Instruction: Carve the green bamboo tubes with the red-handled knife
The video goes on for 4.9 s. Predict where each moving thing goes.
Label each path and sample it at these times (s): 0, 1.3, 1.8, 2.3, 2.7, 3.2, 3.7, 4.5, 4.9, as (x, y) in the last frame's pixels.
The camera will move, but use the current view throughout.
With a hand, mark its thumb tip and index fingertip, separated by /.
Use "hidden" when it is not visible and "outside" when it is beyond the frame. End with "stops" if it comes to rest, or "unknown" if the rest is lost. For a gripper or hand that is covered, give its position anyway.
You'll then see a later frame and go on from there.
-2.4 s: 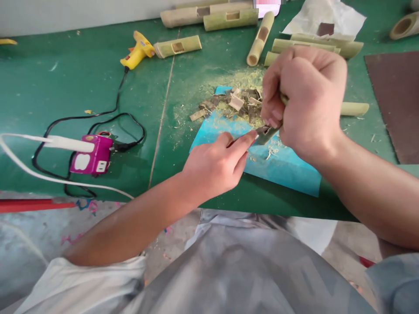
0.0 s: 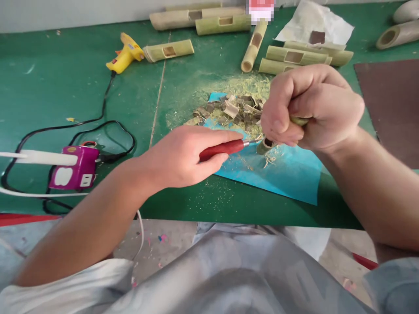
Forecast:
red-handled carving knife: (226, 148) (244, 151) (247, 157) (250, 156) (245, 160) (250, 113) (253, 118) (250, 127) (254, 132)
green bamboo tube with notch: (285, 131) (296, 131) (292, 131) (292, 131) (297, 125) (293, 115) (295, 121) (289, 126) (289, 130)
left hand: (226, 155)/(248, 143) (252, 156)/(251, 151) (258, 166)/(267, 155) (257, 159)/(264, 149) (246, 172)/(253, 151) (246, 127)/(252, 99) (252, 135)/(256, 116) (237, 147)/(262, 122) (238, 145)/(258, 140)
right hand: (283, 117)/(288, 126) (276, 91)/(279, 113) (271, 100)/(286, 111) (275, 100)/(291, 112) (288, 82)/(296, 95) (318, 48)/(331, 49) (312, 53)/(316, 44) (300, 64)/(303, 58) (294, 63)/(299, 62)

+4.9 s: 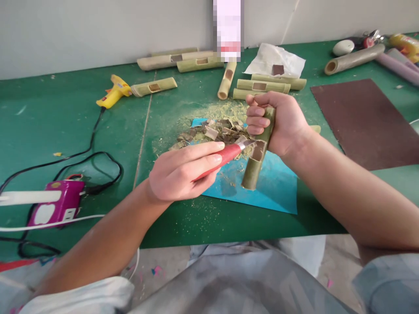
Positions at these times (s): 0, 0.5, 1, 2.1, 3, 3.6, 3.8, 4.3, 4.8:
red-handled carving knife: (224, 156) (230, 152) (211, 120) (185, 113) (220, 163) (220, 165) (219, 167) (224, 170) (227, 170)
green bamboo tube with notch: (259, 148) (261, 144) (263, 124) (250, 131) (252, 139) (249, 139) (247, 138) (248, 137) (245, 140)
left hand: (214, 168)/(225, 164) (220, 163)/(241, 154) (218, 129)/(214, 129) (189, 128)/(186, 115) (218, 169)/(236, 154) (223, 173)/(238, 156) (223, 177)/(237, 156) (232, 181)/(238, 157) (236, 174)/(238, 155)
right hand: (253, 97)/(255, 97) (255, 104)/(248, 102) (308, 69)/(306, 77) (236, 119)/(237, 111) (245, 122)/(228, 105) (221, 102)/(229, 138) (216, 97)/(226, 133) (227, 74)/(245, 123) (231, 62)/(242, 118)

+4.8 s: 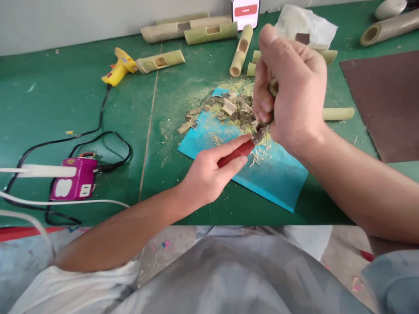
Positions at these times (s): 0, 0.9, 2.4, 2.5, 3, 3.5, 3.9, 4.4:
red-handled carving knife: (240, 152) (231, 141) (241, 146) (243, 147) (240, 145) (235, 129) (227, 125) (189, 94)
green bamboo tube with notch: (268, 113) (272, 109) (275, 107) (276, 108) (276, 107) (275, 107) (276, 108) (279, 106)
left hand: (249, 157)/(252, 136) (243, 148)/(243, 128) (273, 143)/(274, 141) (272, 143)/(273, 141) (263, 146)/(272, 145) (239, 115)/(253, 123) (238, 118)/(241, 113) (187, 89)/(193, 86)
right hand: outside/(267, 84) outside/(262, 89) outside/(264, 86) outside/(270, 86) outside/(264, 91) (249, 3)/(243, 80) outside/(263, 94) (266, 26)/(270, 87)

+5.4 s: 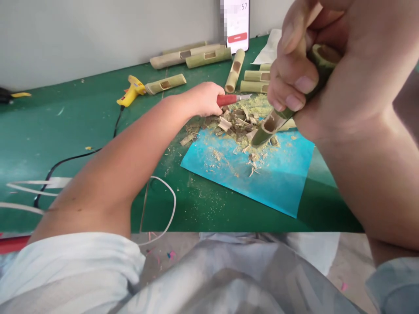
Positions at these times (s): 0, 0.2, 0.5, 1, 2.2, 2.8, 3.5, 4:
red-handled carving knife: (228, 99) (218, 101) (192, 103) (210, 146) (230, 149) (220, 140) (226, 155) (215, 132)
green bamboo tube with notch: (293, 100) (288, 104) (267, 120) (259, 117) (256, 121) (256, 127) stops
blue sheet: (249, 162) (245, 158) (237, 150) (239, 153) stops
left hand: (220, 116)/(221, 109) (213, 119)/(212, 112) (201, 118)/(187, 112) (214, 156)/(216, 139) (257, 143)/(253, 145) (250, 131)/(248, 135) (253, 145)/(248, 148) (216, 114)/(230, 129)
right hand: (310, 8)/(296, 50) outside/(287, 61) (253, 49)/(261, 94) (250, 92)/(242, 77) (246, 96)/(237, 102) (250, 92)/(241, 99) (248, 97)/(249, 103) (251, 89)/(248, 103)

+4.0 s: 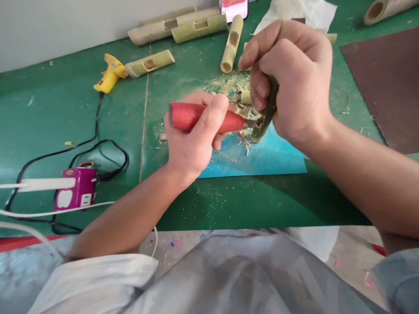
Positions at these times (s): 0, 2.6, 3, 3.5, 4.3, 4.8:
red-handled carving knife: (213, 119) (241, 145) (238, 137) (236, 138) (236, 135) (233, 132)
green bamboo tube with notch: (267, 109) (280, 101) (278, 103) (280, 102) (278, 104) (275, 105)
left hand: (212, 93)/(230, 114) (250, 157)/(260, 132) (246, 137)/(253, 125) (243, 147)/(254, 128) (249, 139)/(255, 127) (243, 134)/(248, 126)
right hand: (260, 56)/(256, 75) (290, 13)/(295, 54) (308, 3)/(294, 59) (260, 13)/(265, 54) (287, 26)/(277, 72) (275, 16)/(275, 76)

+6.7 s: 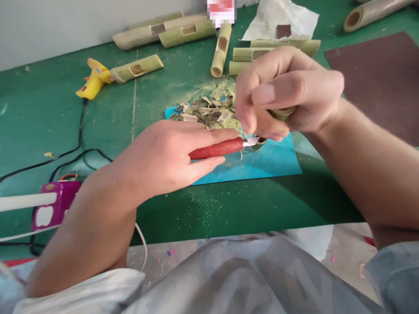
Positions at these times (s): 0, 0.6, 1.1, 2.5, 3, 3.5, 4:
red-handled carving knife: (221, 148) (225, 160) (228, 164) (223, 168) (218, 168) (226, 168) (230, 166)
green bamboo tube with notch: (274, 122) (274, 120) (265, 121) (263, 127) (258, 129) (260, 129) (260, 133)
left hand: (220, 156)/(240, 137) (226, 165)/(249, 147) (233, 171)/(246, 146) (229, 174)/(241, 147) (222, 176)/(239, 147) (230, 176)/(242, 149) (239, 174)/(244, 147)
right hand: (248, 92)/(252, 129) (231, 93)/(236, 127) (225, 50)/(240, 127) (239, 61)/(240, 115) (241, 120)/(231, 137) (224, 87)/(235, 121) (205, 106)/(221, 117)

